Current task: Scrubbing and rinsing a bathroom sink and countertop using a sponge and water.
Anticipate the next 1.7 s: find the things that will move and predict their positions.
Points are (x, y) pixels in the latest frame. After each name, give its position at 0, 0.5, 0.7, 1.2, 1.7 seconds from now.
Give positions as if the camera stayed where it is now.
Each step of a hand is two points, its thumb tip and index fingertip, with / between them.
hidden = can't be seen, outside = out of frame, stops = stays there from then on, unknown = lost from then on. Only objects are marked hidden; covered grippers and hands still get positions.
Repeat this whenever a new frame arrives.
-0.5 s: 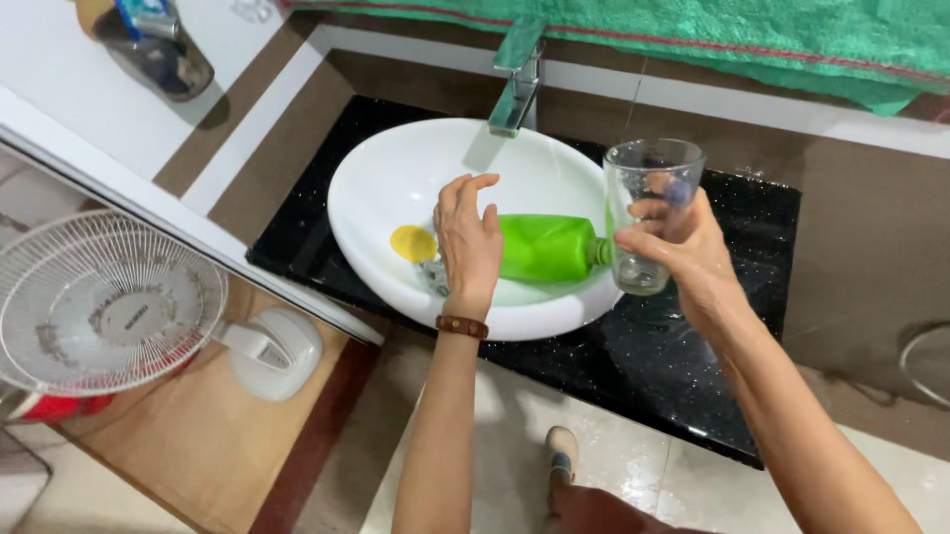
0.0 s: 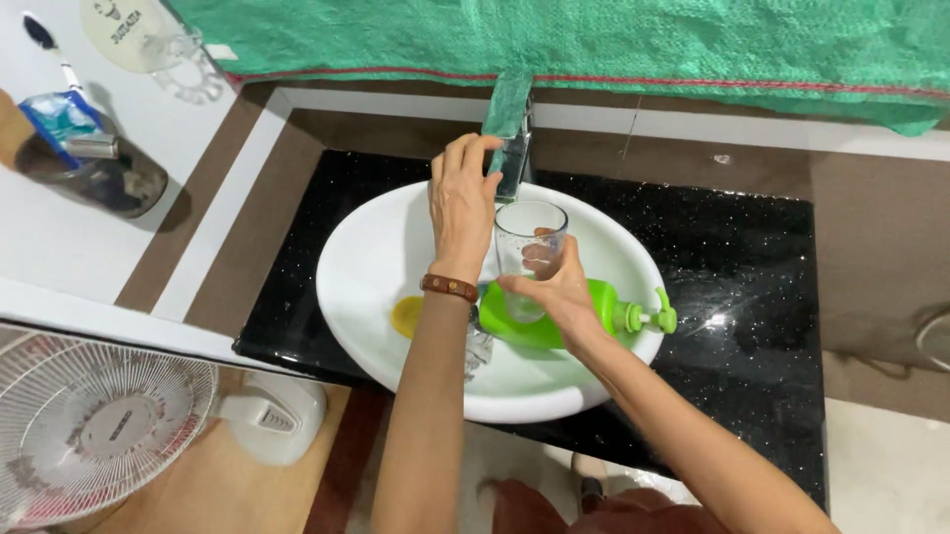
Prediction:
clear drinking glass: (528, 260) (503, 263) (504, 258) stops
chrome faucet lever: (509, 102) (525, 99) stops
left hand: (496, 175)/(492, 142) (510, 135)/(507, 113) (512, 130)/(511, 112) (511, 107)/(508, 95) (513, 109)/(506, 98)
right hand: (502, 282)/(538, 237) (472, 267)/(521, 252) (471, 256)/(528, 247) (473, 246)/(529, 239) (469, 245)/(538, 242)

